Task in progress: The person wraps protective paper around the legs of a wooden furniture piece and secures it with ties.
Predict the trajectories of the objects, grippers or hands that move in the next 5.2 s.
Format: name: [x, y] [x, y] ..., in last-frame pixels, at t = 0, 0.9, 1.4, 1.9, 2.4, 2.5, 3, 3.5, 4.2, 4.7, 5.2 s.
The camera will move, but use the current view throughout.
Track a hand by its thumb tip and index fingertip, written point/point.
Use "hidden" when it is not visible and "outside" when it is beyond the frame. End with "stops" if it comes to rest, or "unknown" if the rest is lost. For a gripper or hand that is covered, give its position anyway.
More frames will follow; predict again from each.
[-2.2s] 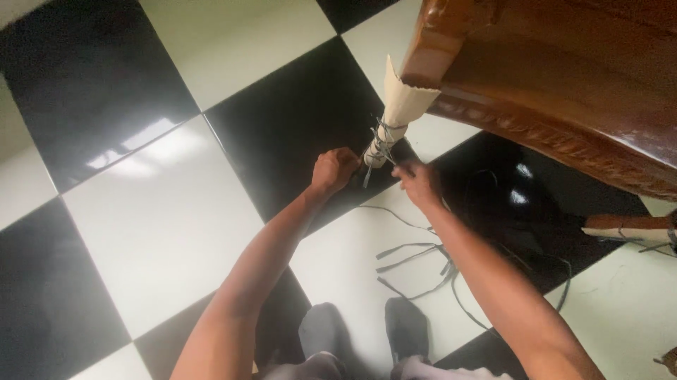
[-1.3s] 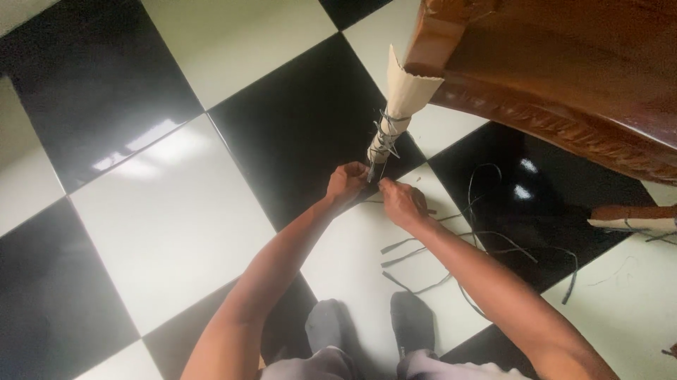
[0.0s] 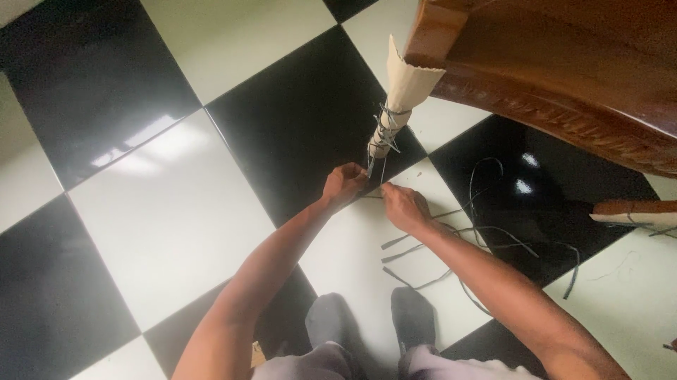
left hand: [366, 176]/[365, 179] [374, 174]/[369, 177] [376, 175]/[373, 177] [371, 176]/[371, 169] [370, 159]/[370, 166] [371, 159]/[369, 167] [372, 152]/[377, 158] [371, 153]/[378, 156] [371, 166]/[375, 160] [368, 165]/[363, 167] [364, 155]/[364, 152]
right hand: [386, 194]/[385, 190] [378, 196]/[369, 191] [377, 166]/[377, 166] [380, 161]/[381, 162] [381, 168]/[381, 163] [380, 167]/[381, 162] [381, 164]/[381, 163] [385, 161]/[383, 163] [387, 162]/[386, 160] [387, 163]/[386, 158] [387, 164]/[391, 157]

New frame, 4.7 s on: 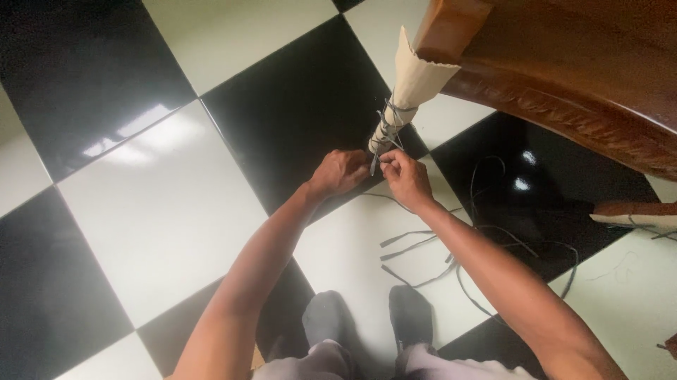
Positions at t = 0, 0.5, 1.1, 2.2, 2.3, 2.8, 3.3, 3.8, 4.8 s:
left hand: [366, 167]/[360, 169] [362, 157]/[362, 154] [364, 160]/[364, 157] [352, 142]/[349, 143] [352, 141]/[347, 143] [350, 142]/[345, 144] [349, 151]/[355, 149] [362, 161]/[364, 165] [369, 170]/[369, 166]
right hand: [384, 165]/[384, 160] [385, 165]/[389, 159] [382, 174]/[383, 162] [393, 170]/[389, 165] [392, 171]/[388, 165] [387, 174]/[383, 170] [394, 170]/[390, 165] [387, 182]/[384, 175] [372, 163]/[373, 162]

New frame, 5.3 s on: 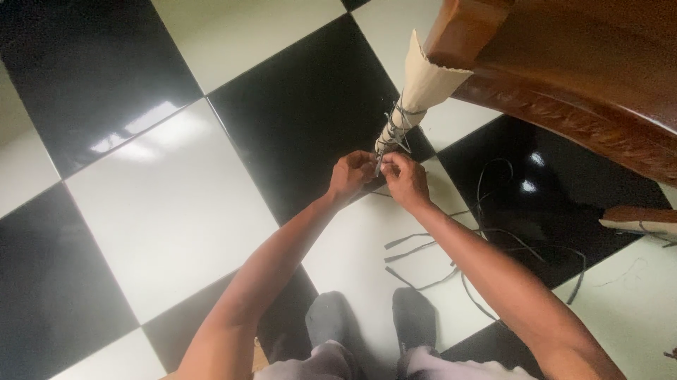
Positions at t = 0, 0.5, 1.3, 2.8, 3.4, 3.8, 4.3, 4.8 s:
left hand: [372, 168]/[375, 163] [374, 164]/[373, 167] [375, 153]/[377, 159] [376, 155]/[379, 161] [378, 164]/[381, 156] [378, 161]/[377, 157] stops
right hand: [382, 166]/[383, 161] [384, 164]/[383, 160] [385, 161]/[387, 157] [387, 161]/[387, 156] [389, 164]/[387, 159] [390, 164]/[388, 158] [388, 165]/[388, 171] [394, 155]/[391, 163]

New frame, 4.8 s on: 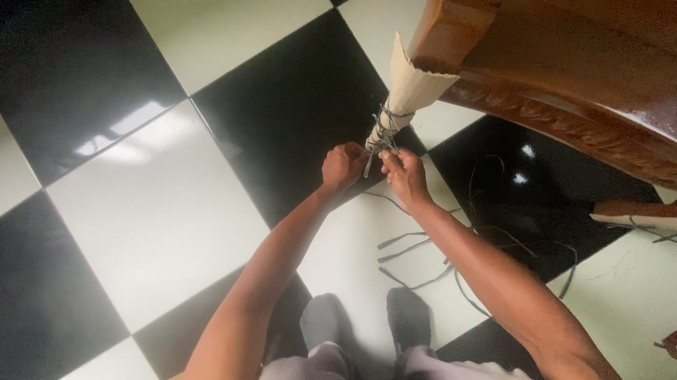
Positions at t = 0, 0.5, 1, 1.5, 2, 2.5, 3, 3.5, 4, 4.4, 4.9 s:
thin grey plastic tie: [373, 150] [374, 150] [371, 153] [373, 153] [385, 150] [297, 154] stops
thin grey plastic tie: [472, 174] [472, 174] [472, 174] [472, 174] [472, 174] [472, 174] [449, 202] [365, 237] [341, 266] [336, 272] [373, 290]
left hand: [366, 155]/[362, 154] [366, 156]/[366, 156] [364, 157]/[361, 156] [358, 163]/[358, 158] [367, 163]/[367, 157] [368, 188]/[368, 185] [347, 235]/[349, 232] [371, 248]/[375, 232] [359, 242]/[369, 248] [349, 242]/[357, 252] [353, 262]/[357, 262]
right hand: [382, 154]/[380, 161] [381, 155]/[378, 163] [380, 158]/[377, 166] [382, 151]/[379, 162] [417, 139]/[402, 154] [449, 173]/[449, 169] [453, 209]/[450, 206] [387, 242]/[387, 235] [373, 277]/[375, 278] [380, 289]/[381, 289] [394, 306]/[394, 304]

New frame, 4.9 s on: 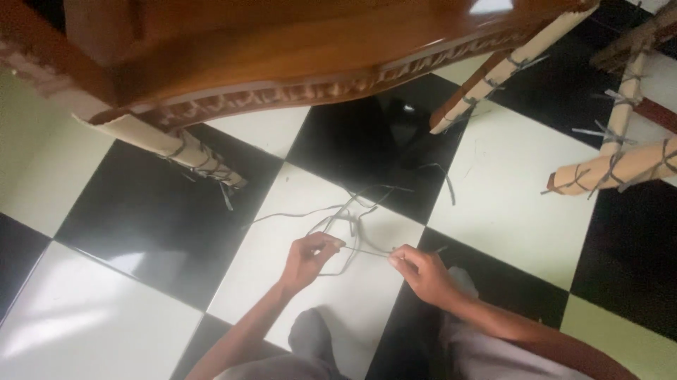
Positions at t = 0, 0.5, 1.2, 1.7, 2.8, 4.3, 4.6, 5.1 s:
thin grey plastic tie: [367, 251] [422, 194] [549, 58] [549, 35] [577, 45] [550, 67] [562, 66] [573, 62]
left hand: [338, 246]/[341, 244] [344, 219]/[345, 218] [404, 123]/[400, 107] [428, 88]/[418, 71] [454, 93]/[457, 93] [415, 133]/[410, 128] [432, 140]/[420, 113] [439, 151]/[440, 128]
right hand: [393, 261]/[391, 259] [422, 223]/[416, 224] [522, 112]/[514, 120] [507, 67]/[503, 63] [504, 102]/[499, 108] [406, 107]/[409, 105] [398, 103]/[399, 98] [410, 87]/[417, 65]

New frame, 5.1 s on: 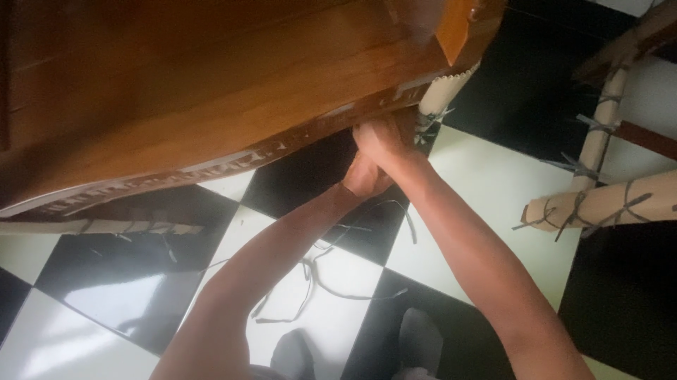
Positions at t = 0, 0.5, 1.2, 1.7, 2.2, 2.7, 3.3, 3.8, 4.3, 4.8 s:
thin grey plastic tie: [423, 125] [415, 134] [424, 130] [428, 126] [420, 137] [426, 141] [434, 126] [423, 139] [420, 139] [416, 138]
left hand: [402, 169]/[401, 146] [402, 150]/[404, 146] [401, 135]/[405, 126] [403, 134]/[402, 135] [413, 144]/[411, 146] [419, 146]/[421, 147] [386, 124]/[389, 138] [412, 143]/[415, 144] [412, 150]/[414, 151] [413, 159]/[415, 155]
right hand: [358, 110]/[364, 87] [460, 141]/[457, 136] [448, 116]/[442, 102] [451, 139]/[448, 145] [425, 151]/[423, 157] [428, 157]/[427, 161] [449, 172]/[446, 176] [418, 171]/[417, 176] [432, 157]/[430, 161] [416, 136]/[416, 142]

